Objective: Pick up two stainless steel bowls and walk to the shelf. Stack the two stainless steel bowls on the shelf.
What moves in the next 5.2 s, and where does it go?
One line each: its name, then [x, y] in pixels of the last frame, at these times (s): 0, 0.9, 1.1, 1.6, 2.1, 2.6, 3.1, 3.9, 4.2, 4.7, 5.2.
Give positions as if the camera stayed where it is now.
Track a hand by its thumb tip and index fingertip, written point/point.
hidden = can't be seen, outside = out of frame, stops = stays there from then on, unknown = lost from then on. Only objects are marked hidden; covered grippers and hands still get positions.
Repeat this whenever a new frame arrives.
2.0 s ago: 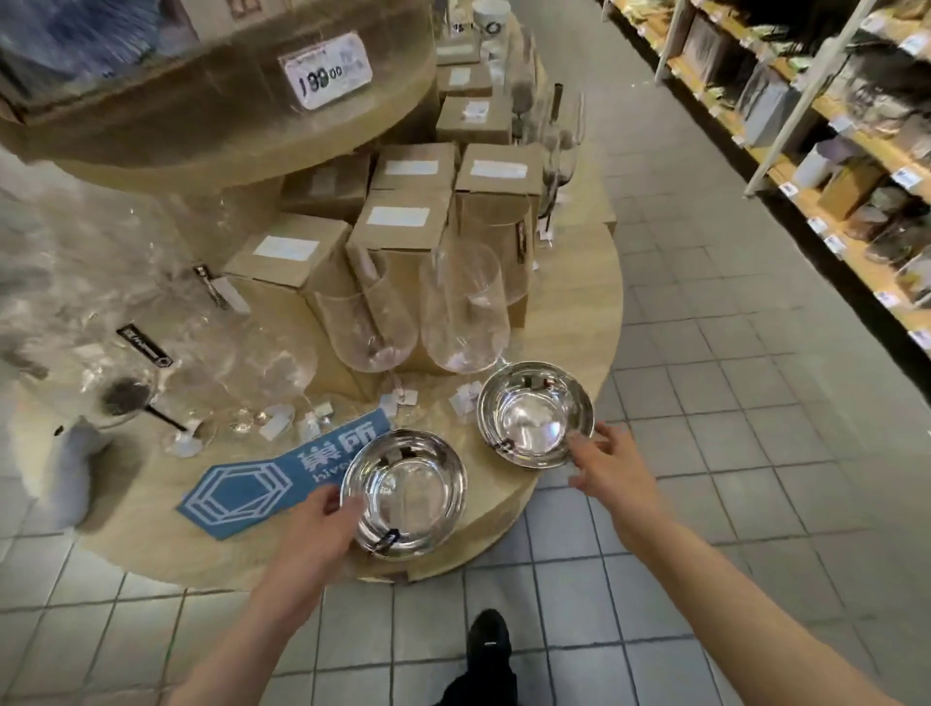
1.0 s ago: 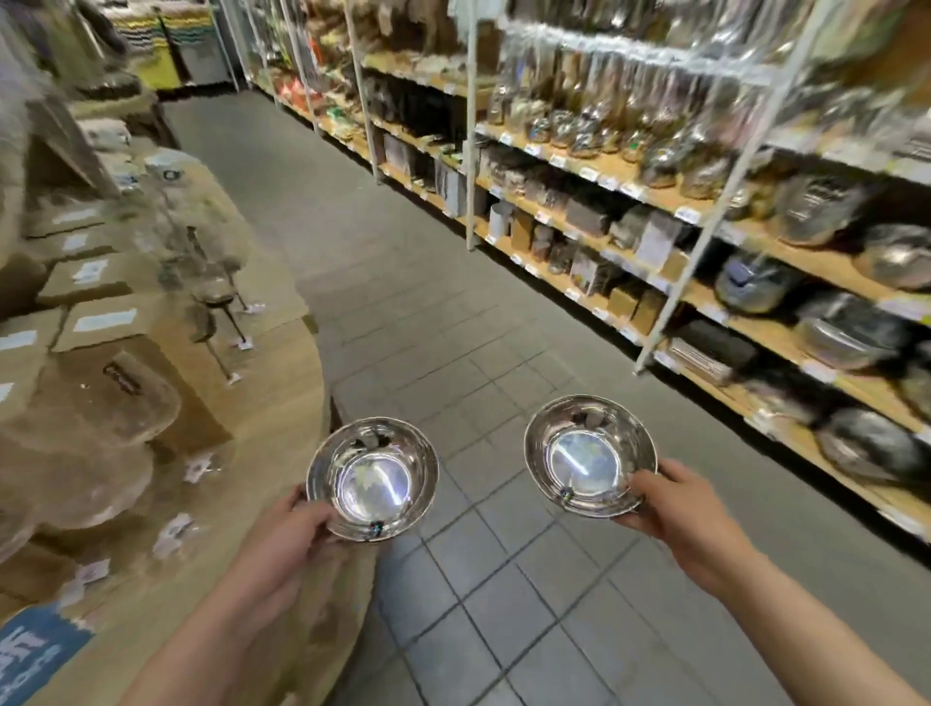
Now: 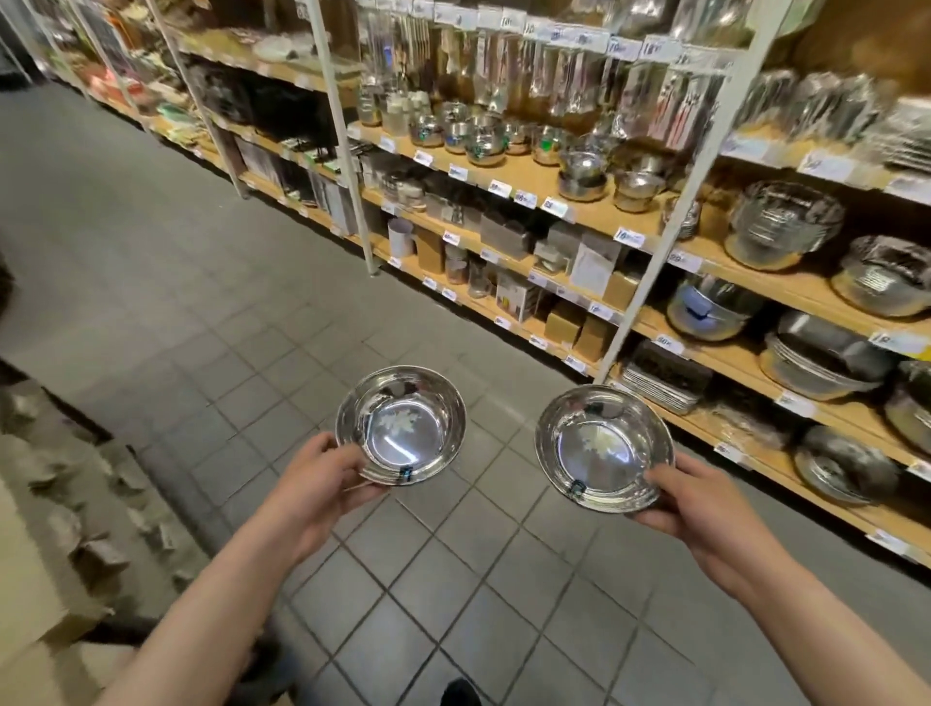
shiny steel bowl: [400, 425] [367, 190] [376, 171] [444, 142] [522, 150] [523, 168] [517, 161] hidden hidden hidden hidden
shiny steel bowl: [604, 448] [475, 189] [466, 166] [498, 139] [553, 121] [545, 126] [527, 148] [525, 154] [526, 155] [526, 159] [526, 151]
left hand: [372, 465]/[372, 444] [350, 208]/[346, 199] [358, 181]/[356, 173] [427, 143]/[428, 142] [507, 150]/[508, 152] [516, 165]/[515, 171] [508, 148]/[513, 151] [508, 159]/[508, 156] [510, 160]/[509, 151] [510, 161]/[509, 162] [513, 130]/[514, 133]
right hand: [641, 479]/[627, 461] [498, 211]/[493, 203] [484, 190]/[482, 183] [511, 160]/[510, 157] [562, 136]/[564, 136] [556, 139]/[555, 138] [544, 155]/[539, 155] [537, 163]/[536, 167] [537, 165]/[537, 166] [535, 164]/[540, 167] [554, 144]/[557, 143]

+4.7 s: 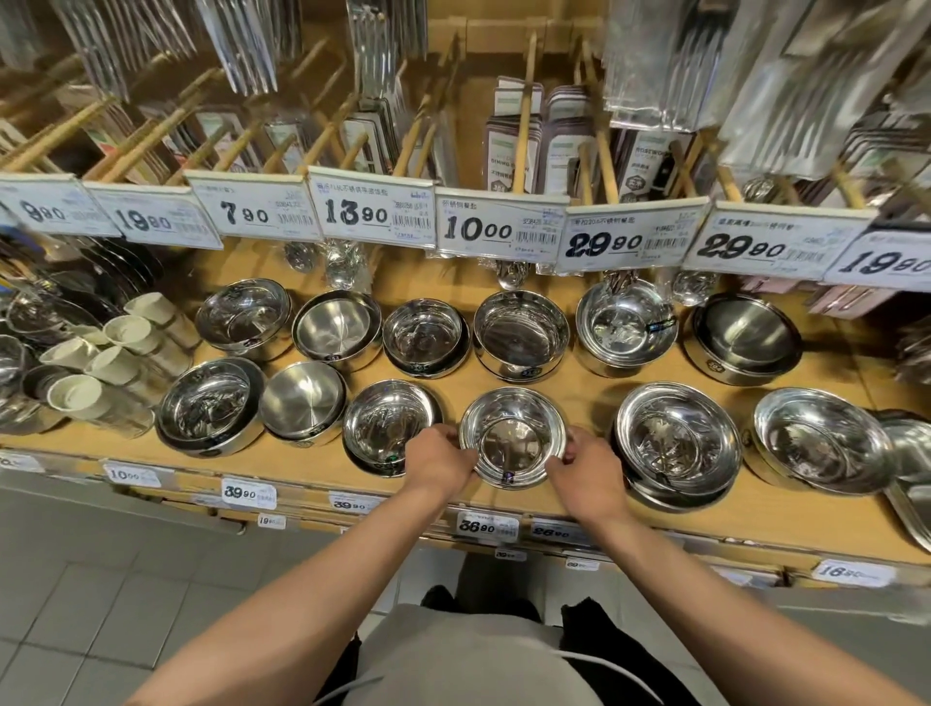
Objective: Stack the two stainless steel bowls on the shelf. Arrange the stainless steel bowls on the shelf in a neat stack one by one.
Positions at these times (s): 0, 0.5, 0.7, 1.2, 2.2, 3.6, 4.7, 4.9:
shiny steel bowl: [676, 438] [676, 438] [676, 438] [676, 438] [668, 423] [503, 429] hidden hidden
shiny steel bowl: [822, 440] [822, 440] [822, 440] [822, 440] [817, 439] [594, 422] [509, 418] [516, 424]
left hand: [475, 453]/[469, 447] [473, 426]/[474, 421] [485, 406]/[493, 406] [565, 424]/[575, 426] [626, 432]/[620, 429] [469, 441]/[474, 431] [403, 425]/[408, 419] [404, 432]/[410, 424]
right hand: [549, 454]/[551, 441] [616, 451]/[613, 433] [699, 470]/[683, 459] [785, 522]/[773, 501] [862, 454]/[873, 450] [640, 440]/[633, 447] [548, 426]/[553, 423] [561, 427]/[561, 430]

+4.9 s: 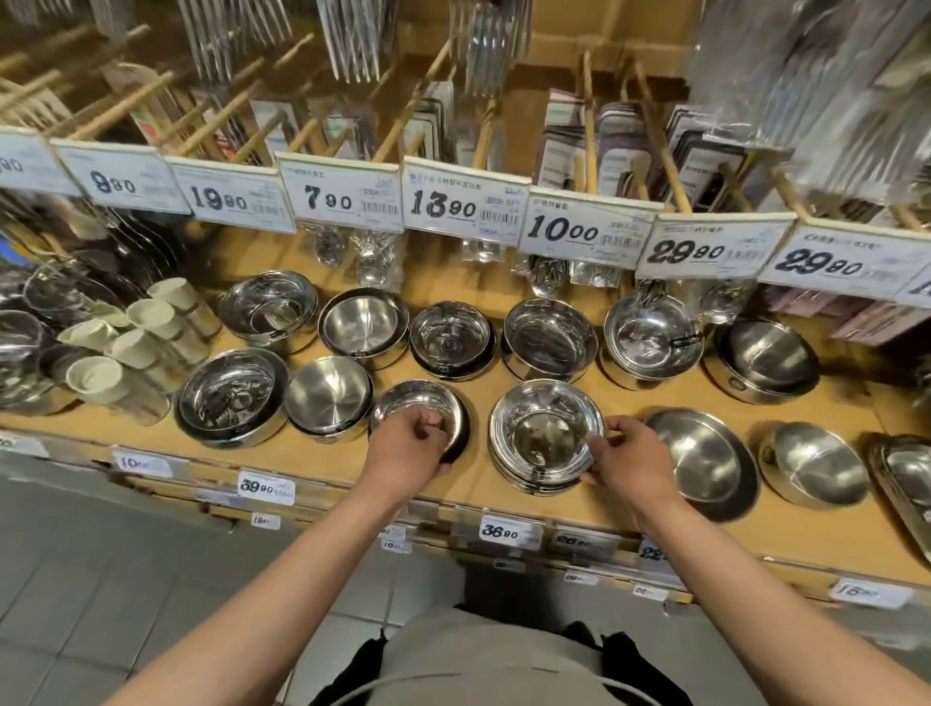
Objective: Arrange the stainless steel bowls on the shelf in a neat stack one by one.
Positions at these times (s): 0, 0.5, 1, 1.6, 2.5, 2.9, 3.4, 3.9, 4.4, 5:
shiny steel bowl: [652, 335] [652, 335] [652, 335] [652, 335] [652, 335] [653, 348] [664, 351] [605, 374] [464, 369] [423, 391]
left hand: [436, 431]/[444, 424] [462, 436]/[469, 426] [493, 438]/[499, 430] [500, 431]/[498, 424] [540, 361]/[542, 355] [518, 388]/[525, 388] [519, 397]/[522, 399] [466, 404]/[480, 415] [427, 383]/[411, 383] [367, 355]/[375, 366]
right hand: [592, 434]/[591, 437] [591, 446]/[591, 435] [588, 449]/[590, 437] [594, 448]/[587, 447] [720, 365]/[715, 361] [696, 345]/[692, 350] [691, 362]/[685, 351] [640, 393]/[633, 387] [490, 406]/[492, 385] [458, 410]/[455, 391]

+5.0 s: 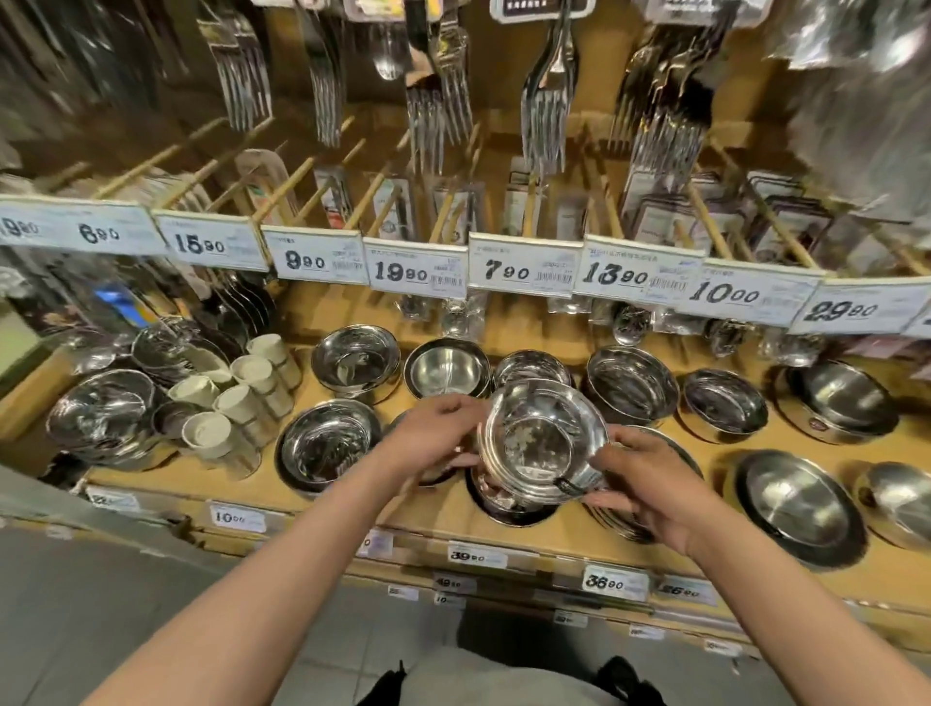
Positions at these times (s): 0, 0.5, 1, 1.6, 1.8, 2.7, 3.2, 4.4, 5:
shiny steel bowl: [543, 440] [543, 414] [543, 395] [545, 401] [571, 417] [785, 454] [752, 448] [651, 469] [650, 468]
shiny steel bowl: [355, 360] [355, 360] [355, 359] [353, 358] [404, 384] [655, 462] [648, 477] hidden hidden
left hand: [489, 406]/[492, 416] [344, 371]/[328, 370] [341, 374]/[320, 381] [326, 373]/[319, 363] [371, 408]/[369, 394] [615, 472]/[614, 455] [599, 471]/[602, 466] [600, 462]/[596, 455] [598, 457]/[602, 452]
right hand: [581, 459]/[572, 439] [571, 448]/[572, 425] [564, 429]/[570, 409] [567, 437]/[573, 421] [596, 450]/[600, 433] [818, 493]/[816, 483] [789, 481]/[787, 469] [703, 492]/[707, 467] [692, 495]/[710, 484]

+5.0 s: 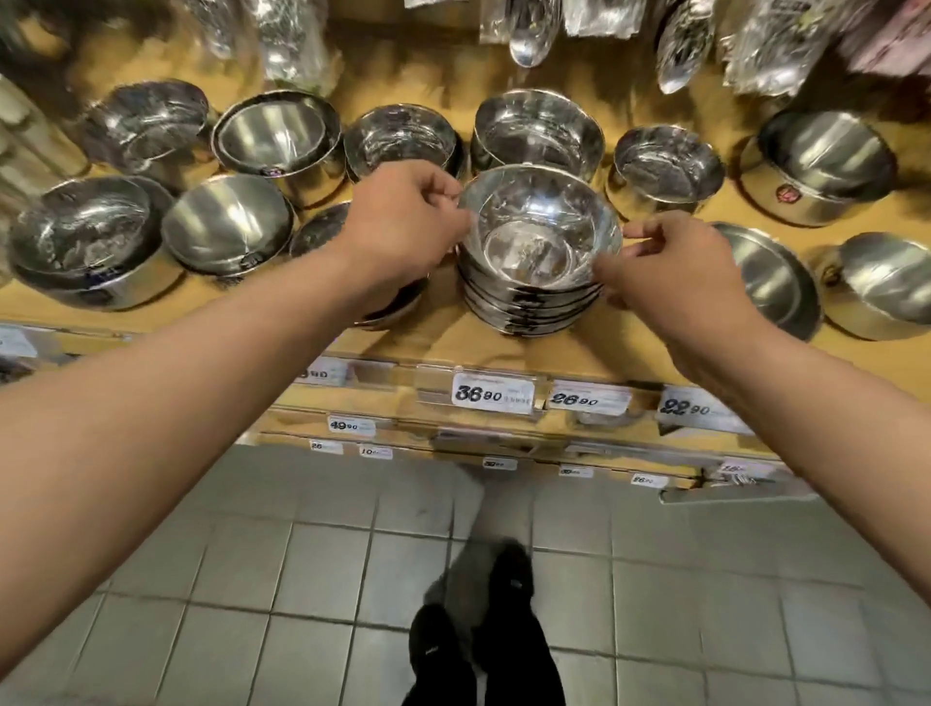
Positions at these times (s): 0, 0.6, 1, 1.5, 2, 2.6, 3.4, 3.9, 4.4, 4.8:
left hand: [461, 217]/[467, 210] [462, 214]/[459, 224] [462, 217]/[462, 222] [470, 215]/[465, 222] [462, 212]/[470, 218] [456, 226]/[461, 232] [461, 236]/[465, 239] [463, 244]/[461, 242] [470, 235]/[459, 243] [467, 237]/[463, 238]
right hand: [590, 262]/[616, 241] [592, 254]/[598, 246] [590, 256]/[592, 271] [594, 258]/[608, 269] [595, 255]/[592, 264] [590, 246]/[594, 257] [588, 246]/[587, 247] [588, 248]/[583, 250] [584, 254]/[587, 275] [584, 252]/[589, 283]

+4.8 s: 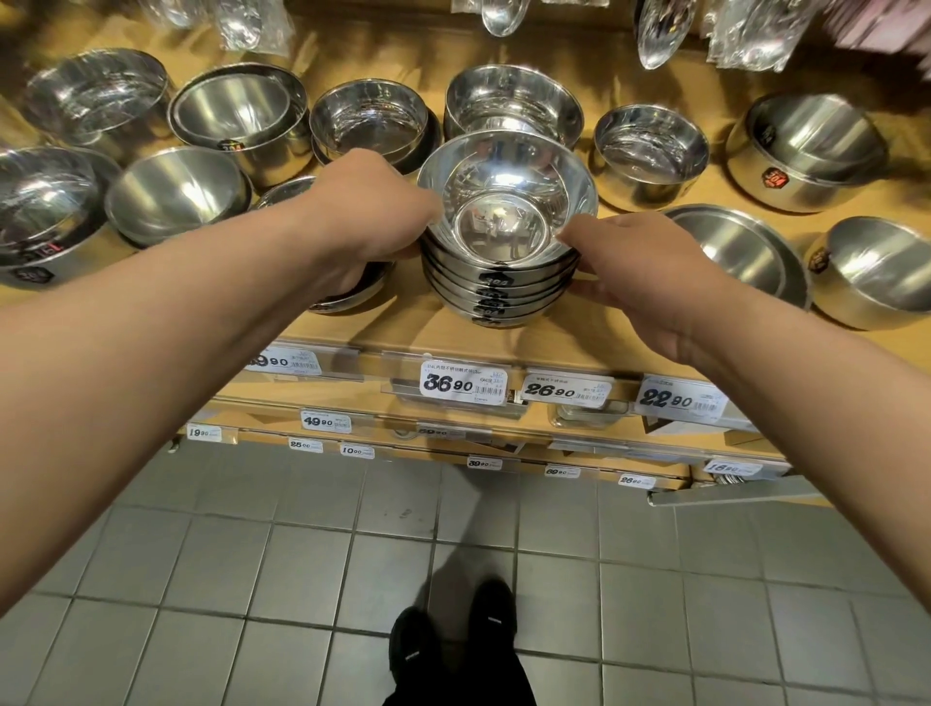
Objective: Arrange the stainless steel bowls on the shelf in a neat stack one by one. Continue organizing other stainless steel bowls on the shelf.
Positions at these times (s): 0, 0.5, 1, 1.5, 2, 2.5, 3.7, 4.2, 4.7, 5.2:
small brushed steel bowl: [727, 252] [727, 252] [727, 252] [727, 252] [727, 252] [749, 253] outside [909, 273] [926, 274] outside
small brushed steel bowl: [871, 271] [871, 271] [871, 271] [871, 271] [871, 271] [892, 267] outside stops
left hand: [435, 215]/[432, 218] [420, 187]/[435, 210] [358, 201]/[375, 237] [589, 277]/[619, 273] [734, 260]/[731, 261] [708, 272]/[675, 257] [867, 255]/[832, 219] [872, 255]/[818, 259] [868, 265]/[828, 250] [862, 248]/[825, 245]
right hand: [554, 229]/[565, 268] [572, 226]/[569, 253] [925, 264]/[852, 275] outside outside outside outside outside/[930, 265] outside outside

